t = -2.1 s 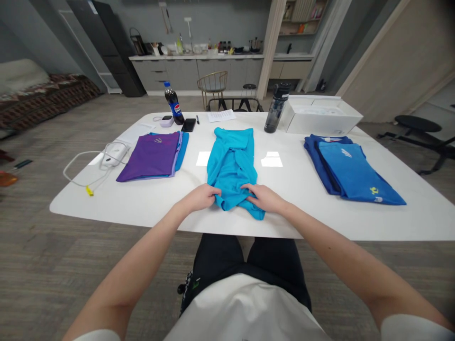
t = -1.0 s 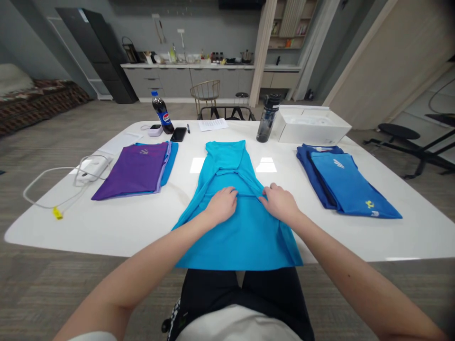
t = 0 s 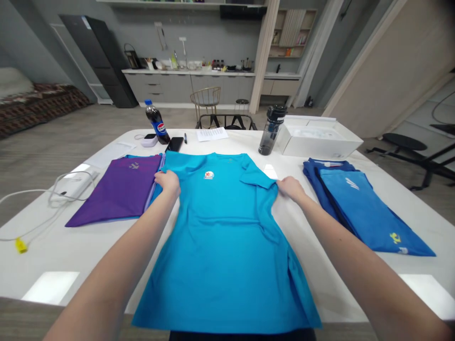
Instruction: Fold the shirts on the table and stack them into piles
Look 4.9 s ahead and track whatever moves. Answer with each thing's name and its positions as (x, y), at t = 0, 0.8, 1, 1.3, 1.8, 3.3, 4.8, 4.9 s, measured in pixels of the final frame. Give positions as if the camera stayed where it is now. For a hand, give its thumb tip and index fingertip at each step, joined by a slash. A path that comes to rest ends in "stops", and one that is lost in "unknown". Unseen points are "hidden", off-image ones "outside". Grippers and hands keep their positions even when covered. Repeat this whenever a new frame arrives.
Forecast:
turquoise T-shirt with white print: (222, 223) (228, 223) (230, 223) (227, 220) (233, 206) (237, 206) (241, 214) (241, 215)
left hand: (170, 168)/(169, 163) (209, 172)/(200, 167) (212, 171)/(207, 161) (208, 157)/(204, 150) (207, 147)/(205, 148) (221, 162)/(219, 157) (224, 264)/(221, 234) (227, 258)/(223, 229)
right hand: (278, 182)/(279, 186) (305, 168)/(309, 165) (271, 167)/(272, 162) (268, 161)/(272, 160) (273, 152)/(274, 154) (251, 163)/(252, 157) (259, 263)/(254, 236) (256, 258)/(252, 232)

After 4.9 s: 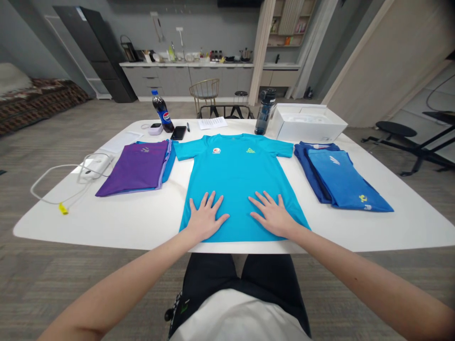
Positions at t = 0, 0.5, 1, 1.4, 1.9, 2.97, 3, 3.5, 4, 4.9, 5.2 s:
turquoise T-shirt with white print: (239, 183) (237, 183) (237, 185) (239, 189) (238, 186) (238, 182) (240, 184) (236, 181) (226, 182) (232, 182) (230, 180)
left hand: (228, 214)/(225, 195) (235, 200)/(230, 184) (227, 159)/(223, 151) (208, 144)/(199, 142) (204, 140)/(196, 138) (266, 151)/(264, 150) (271, 153)/(269, 152) (271, 148)/(272, 148) (228, 149)/(224, 143) (217, 140)/(216, 136) (210, 137)/(210, 131)
right hand: (251, 213)/(248, 197) (240, 199)/(242, 184) (243, 157)/(246, 150) (255, 144)/(263, 143) (260, 138)/(267, 137) (286, 142)/(284, 143) (287, 142)/(285, 143) (282, 131)/(283, 133) (229, 119)/(232, 119) (247, 132)/(248, 135) (244, 129)/(245, 130)

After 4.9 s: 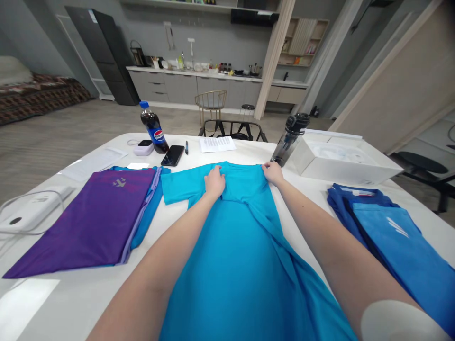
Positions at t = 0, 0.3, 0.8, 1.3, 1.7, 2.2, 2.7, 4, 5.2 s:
turquoise T-shirt with white print: (238, 235) (236, 235) (236, 237) (237, 257) (241, 264) (243, 292) (234, 287) (232, 297) (228, 228)
left hand: (223, 174)/(222, 167) (214, 170)/(215, 161) (239, 192)/(233, 181) (239, 199)/(245, 188) (267, 243)/(274, 239) (261, 245)/(268, 240) outside outside (176, 173)/(177, 173)
right hand: (262, 163)/(263, 166) (259, 160)/(259, 160) (247, 185)/(251, 176) (264, 222)/(260, 210) (295, 284)/(292, 267) outside outside outside (204, 168)/(202, 165)

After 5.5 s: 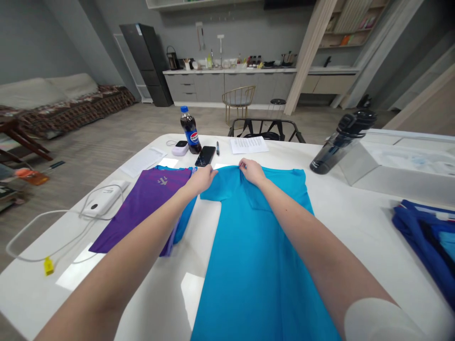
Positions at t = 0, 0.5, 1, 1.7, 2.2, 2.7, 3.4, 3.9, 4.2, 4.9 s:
turquoise T-shirt with white print: (259, 239) (266, 251) (268, 248) (276, 259) (278, 266) (287, 285) (293, 307) (303, 313) (301, 306) (305, 314)
left hand: (217, 172)/(213, 176) (262, 175)/(264, 168) (259, 168)/(256, 169) (277, 205)/(275, 193) (270, 233)/(269, 216) (268, 304)/(259, 283) outside outside outside outside
right hand: (241, 167)/(238, 167) (285, 174)/(281, 178) (291, 189)/(292, 191) (279, 205)/(279, 194) (279, 204)/(280, 193) (279, 280)/(275, 272) (266, 303)/(260, 290) (296, 324)/(286, 305) outside/(280, 310) outside

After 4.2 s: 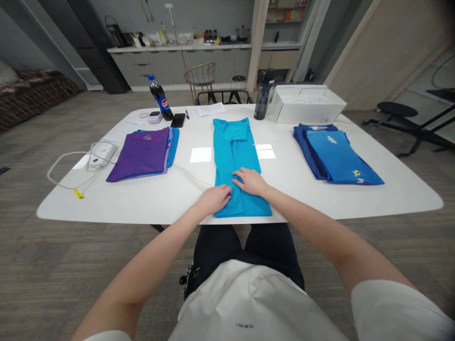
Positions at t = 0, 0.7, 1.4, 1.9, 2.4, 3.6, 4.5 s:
turquoise T-shirt with white print: (237, 163) (237, 162) (238, 161) (238, 142) (236, 129) (233, 132) (244, 138)
left hand: (229, 197)/(230, 195) (229, 201)/(236, 195) (218, 207)/(231, 209) (227, 137)/(227, 139) (225, 124)/(227, 125) (223, 123)/(219, 119) unknown
right hand: (233, 181)/(232, 175) (238, 192)/(232, 185) (267, 204)/(263, 207) (255, 141)/(254, 143) (251, 128)/(252, 134) (242, 121)/(249, 121) (258, 126)/(256, 127)

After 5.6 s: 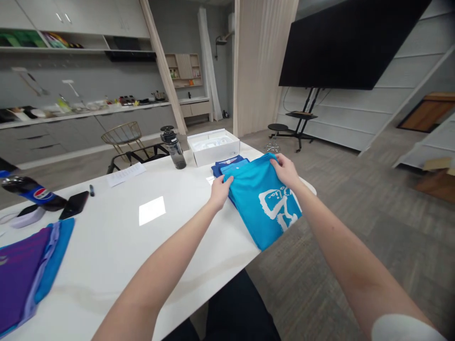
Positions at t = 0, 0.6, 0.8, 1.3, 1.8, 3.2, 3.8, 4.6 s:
turquoise T-shirt with white print: (264, 197) (244, 176) (240, 181) stops
purple T-shirt: (16, 275) (16, 275) (16, 275) (16, 275) outside (47, 282) (162, 233) (163, 230)
left hand: (234, 174)/(234, 178) (220, 165)/(214, 162) (214, 174)/(213, 172) (174, 197)/(178, 195) outside/(3, 263) (44, 275)/(11, 288) (161, 203)/(162, 194) (167, 235)/(172, 236)
right hand: (272, 158)/(271, 159) (248, 152)/(250, 149) (243, 165)/(245, 161) (183, 191)/(184, 194) (62, 257)/(61, 259) (84, 292)/(106, 291) (162, 277)/(168, 277) (181, 233)/(180, 234)

